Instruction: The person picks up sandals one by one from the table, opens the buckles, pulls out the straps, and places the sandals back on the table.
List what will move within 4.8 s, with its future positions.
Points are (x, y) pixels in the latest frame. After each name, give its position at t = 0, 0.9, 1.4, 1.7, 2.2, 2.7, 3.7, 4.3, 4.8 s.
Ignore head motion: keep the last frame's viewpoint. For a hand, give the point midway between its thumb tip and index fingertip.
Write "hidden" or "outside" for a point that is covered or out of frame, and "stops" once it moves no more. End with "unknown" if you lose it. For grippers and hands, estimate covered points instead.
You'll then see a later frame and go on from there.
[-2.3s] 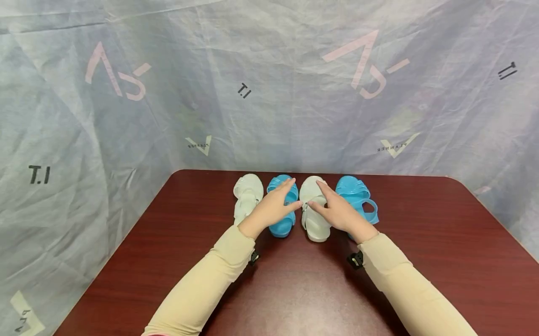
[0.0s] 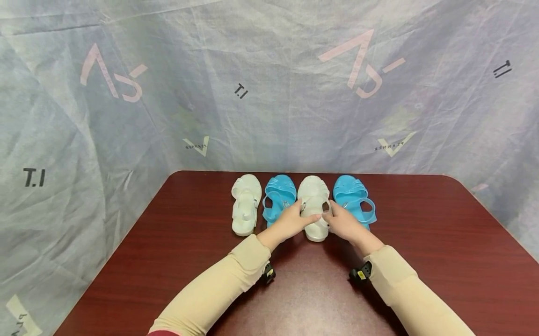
white sandal: (314, 208) (314, 208) (315, 210) (316, 212) (316, 213) (316, 215) stops
left hand: (311, 205) (312, 211) (313, 213) (313, 215) (314, 217) (315, 218) (315, 221) stops
right hand: (325, 206) (324, 214) (326, 217) (326, 219) (326, 221) (326, 222) (327, 224) stops

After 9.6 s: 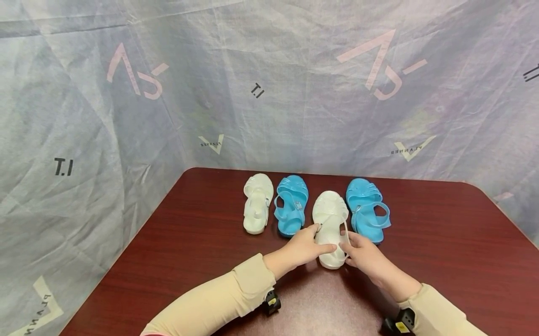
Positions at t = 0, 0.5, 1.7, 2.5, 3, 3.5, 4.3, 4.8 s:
right hand: (342, 238) (342, 241) (342, 244) (342, 247) (343, 244) (343, 217) (324, 228) (326, 238)

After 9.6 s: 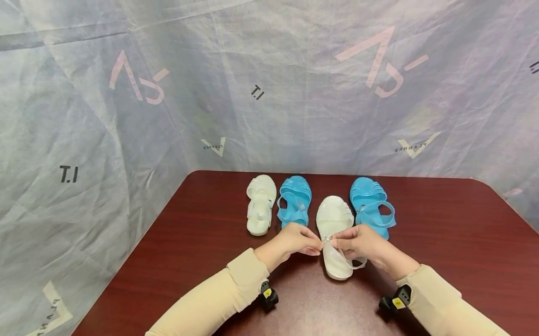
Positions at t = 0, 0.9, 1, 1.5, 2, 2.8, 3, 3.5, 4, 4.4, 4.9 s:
left hand: (323, 247) (325, 241) (325, 241) (327, 235) (330, 235) (332, 231) (332, 230) (334, 230) (330, 228) (329, 236) (328, 236)

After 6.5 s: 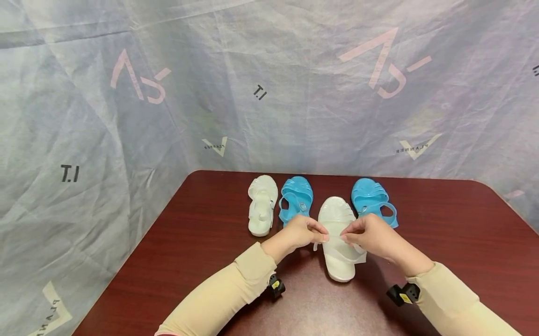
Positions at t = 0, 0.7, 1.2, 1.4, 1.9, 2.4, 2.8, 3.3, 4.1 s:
right hand: (343, 239) (339, 242) (332, 239) (332, 240) (335, 239) (335, 238) (337, 241) (339, 248) (358, 242)

